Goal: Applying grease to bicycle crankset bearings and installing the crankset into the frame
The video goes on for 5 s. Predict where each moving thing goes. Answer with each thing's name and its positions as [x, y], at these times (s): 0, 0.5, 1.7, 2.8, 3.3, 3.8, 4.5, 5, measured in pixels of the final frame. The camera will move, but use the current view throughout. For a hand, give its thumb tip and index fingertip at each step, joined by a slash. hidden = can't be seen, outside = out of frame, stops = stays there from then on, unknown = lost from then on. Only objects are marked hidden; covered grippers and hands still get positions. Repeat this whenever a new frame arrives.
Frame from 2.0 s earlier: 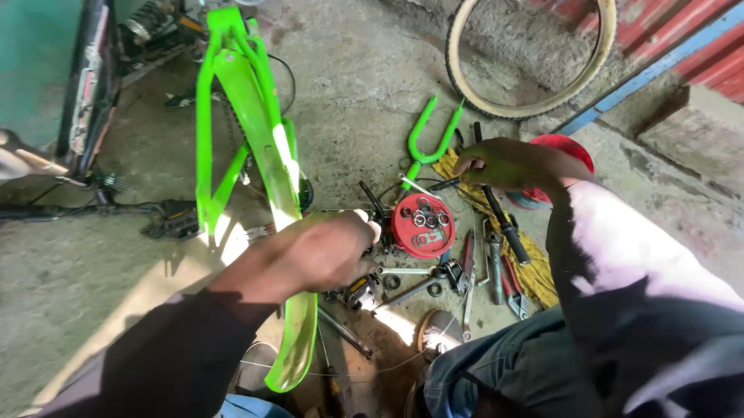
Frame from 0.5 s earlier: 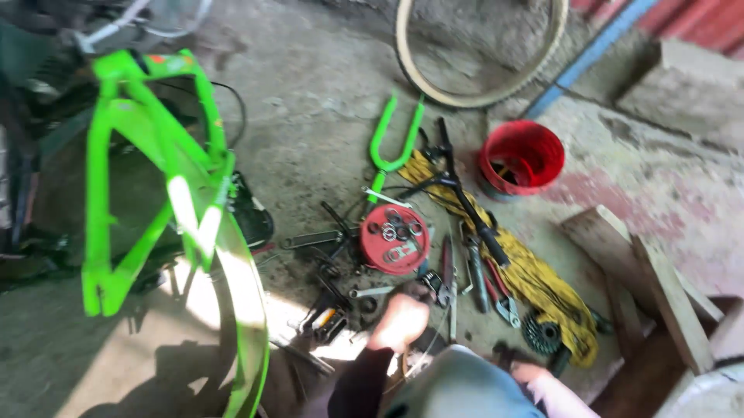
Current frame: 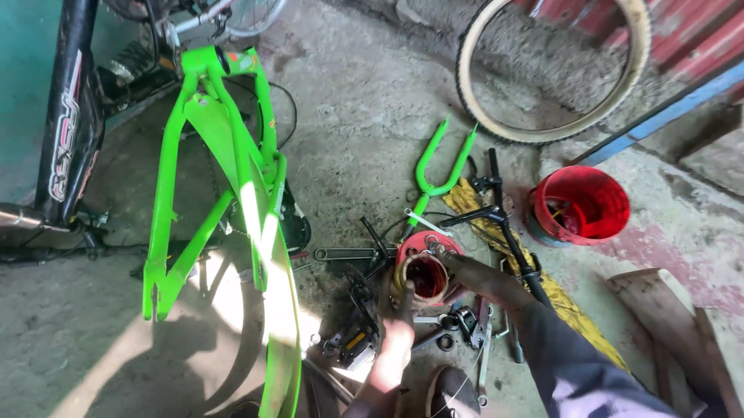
tan jar of red grease: [423, 279] [421, 276] [409, 292] [405, 282] [405, 283] [402, 300] [406, 299] [415, 283]
left hand: [414, 289]/[402, 268] [407, 271]/[400, 263] [393, 268]/[392, 268] [378, 289]/[383, 250] [373, 286]/[392, 272] [366, 281]/[391, 276] [364, 277]/[379, 281] [396, 279]/[395, 250]
right hand: [442, 249]/[428, 272] [427, 312]/[441, 253] [447, 310]/[440, 274] [428, 322]/[450, 278] [425, 334]/[454, 280] [416, 352]/[430, 296] [425, 329]/[433, 295] [416, 331]/[440, 302]

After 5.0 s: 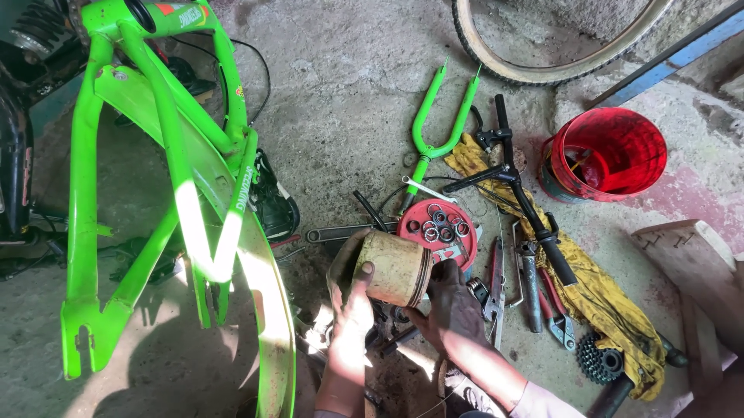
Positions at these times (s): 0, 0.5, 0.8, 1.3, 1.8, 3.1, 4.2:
tan jar of red grease: [393, 269] [377, 269] [380, 269] [381, 262] [386, 262] [430, 220] [362, 173]
black crankset with chainring: [377, 223] [377, 223] [377, 223] [377, 223] [377, 223] [362, 265] [387, 351]
left hand: [369, 269]/[369, 232] [347, 275]/[356, 236] [354, 273]/[361, 234] [350, 273]/[355, 233] [357, 265]/[363, 238] [372, 276]/[377, 275] [412, 333]/[415, 334]
right hand: [406, 311]/[430, 277] [401, 317]/[417, 269] [398, 325]/[409, 291] [395, 300]/[426, 262] [413, 299]/[424, 266] [417, 226]/[466, 196] [539, 294]/[552, 248]

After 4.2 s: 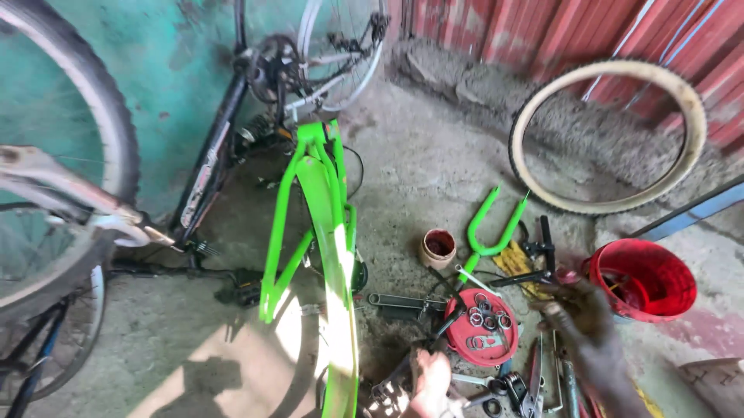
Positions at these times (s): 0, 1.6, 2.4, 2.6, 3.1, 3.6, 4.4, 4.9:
black crankset with chainring: [421, 351] [419, 308] [410, 251] [390, 203] [309, 229] [269, 175] [236, 192] [340, 199]
metal caged bearing ring: hidden hidden [507, 158] [549, 86] [523, 81] [459, 78] [430, 191] [458, 172]
left hand: [437, 353]/[438, 357] [427, 353]/[432, 352] [403, 263]/[409, 267] [381, 219]/[385, 220] [297, 249]/[302, 211] [269, 194]/[278, 173] [223, 182]/[257, 193] [322, 188]/[349, 189]
right hand: [550, 309]/[562, 278] [469, 278]/[475, 258] [529, 161]/[547, 134] [578, 77]/[610, 41] [560, 78]/[557, 50] [462, 77]/[465, 63] [432, 194]/[441, 181] [448, 280]/[466, 267]

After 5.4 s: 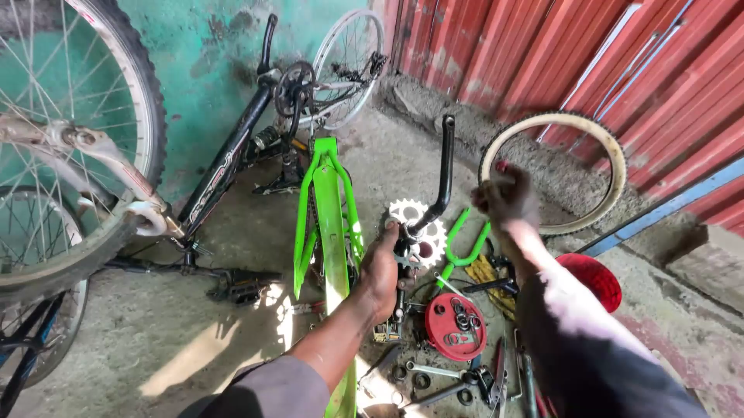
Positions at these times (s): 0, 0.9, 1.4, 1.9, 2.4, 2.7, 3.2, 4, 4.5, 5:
black crankset with chainring: [409, 237] [404, 224] [414, 231] [381, 210] [393, 213] [394, 211] [396, 211] [401, 207] stops
metal caged bearing ring: [480, 197] [454, 200] hidden hidden hidden hidden hidden hidden hidden [413, 207]
metal caged bearing ring: hidden hidden [578, 154] [441, 255] [458, 259] [462, 259] [462, 260] [462, 262] [468, 261] hidden
left hand: [391, 219]/[409, 238] [384, 218]/[404, 232] [393, 218]/[410, 230] [358, 201]/[380, 210] [392, 226]/[402, 221] [401, 231]/[399, 209] [408, 232]/[390, 208] [413, 231]/[392, 206] [420, 229]/[392, 210] [421, 226]/[395, 210]
right hand: [484, 187]/[497, 173] [456, 203]/[490, 157] [583, 162]/[602, 135] [434, 240]/[412, 209] [444, 222]/[409, 209] [448, 222]/[413, 211] [442, 228]/[413, 212] [473, 199]/[411, 191] [473, 206]/[429, 189] [450, 224]/[426, 185]

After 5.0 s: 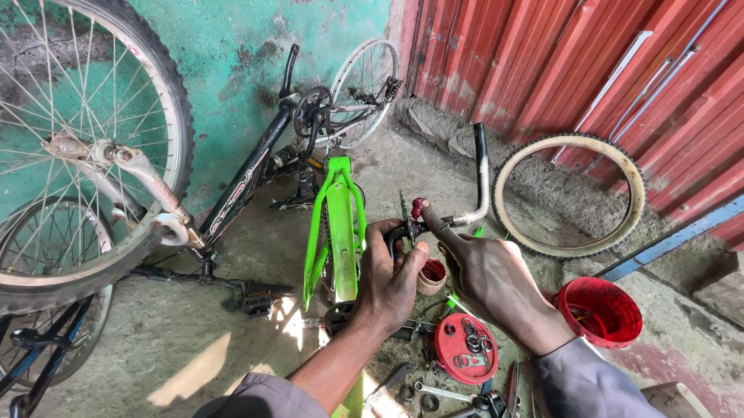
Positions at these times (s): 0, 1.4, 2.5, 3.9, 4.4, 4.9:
black crankset with chainring: [410, 228] [403, 223] [406, 227] [398, 231] [396, 233] [396, 239]
metal caged bearing ring: [417, 225] [409, 222] hidden hidden [396, 225] [398, 233]
left hand: [424, 244]/[401, 228] [391, 221]/[394, 226] [395, 224]/[397, 227] [381, 218]/[387, 247] [355, 218]/[387, 223] [355, 223]/[378, 230]
right hand: [452, 242]/[430, 204] [448, 262]/[428, 223] [457, 241]/[427, 230] [417, 268]/[414, 236] [500, 215]/[427, 223] [456, 240]/[419, 225]

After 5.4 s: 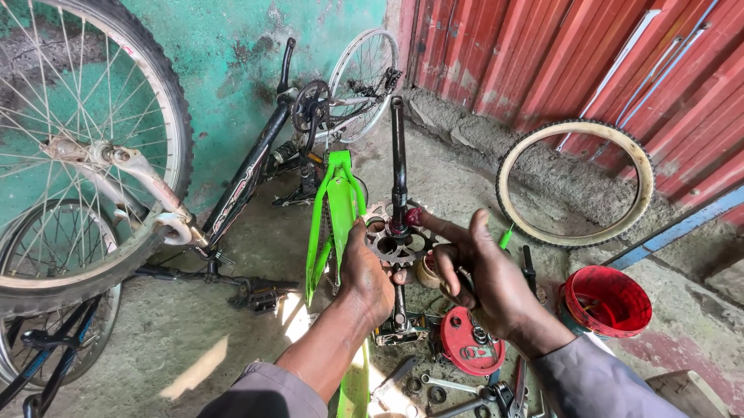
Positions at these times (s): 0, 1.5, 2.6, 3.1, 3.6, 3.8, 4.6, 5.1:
black crankset with chainring: [398, 235] [403, 233] [414, 241] [413, 238] [386, 216] [388, 214] stops
metal caged bearing ring: [398, 228] [402, 233] [421, 255] [418, 250] [385, 210] [389, 209] [387, 210] [393, 208]
metal caged bearing ring: [465, 282] [489, 276] hidden [486, 274] [452, 296] [452, 297] [457, 296] [455, 302]
left hand: [357, 216]/[379, 224] [358, 209]/[387, 224] [367, 211]/[398, 220] [370, 212]/[397, 221] [342, 212]/[382, 203] [346, 213]/[387, 207] [347, 213]/[386, 207] [352, 214]/[394, 211]
right hand: [486, 210]/[419, 215] [552, 216]/[455, 195] [465, 274]/[460, 192] [515, 235]/[475, 180] [477, 227]/[413, 214] [481, 225]/[411, 215] [494, 230]/[414, 227] [484, 237]/[410, 231]

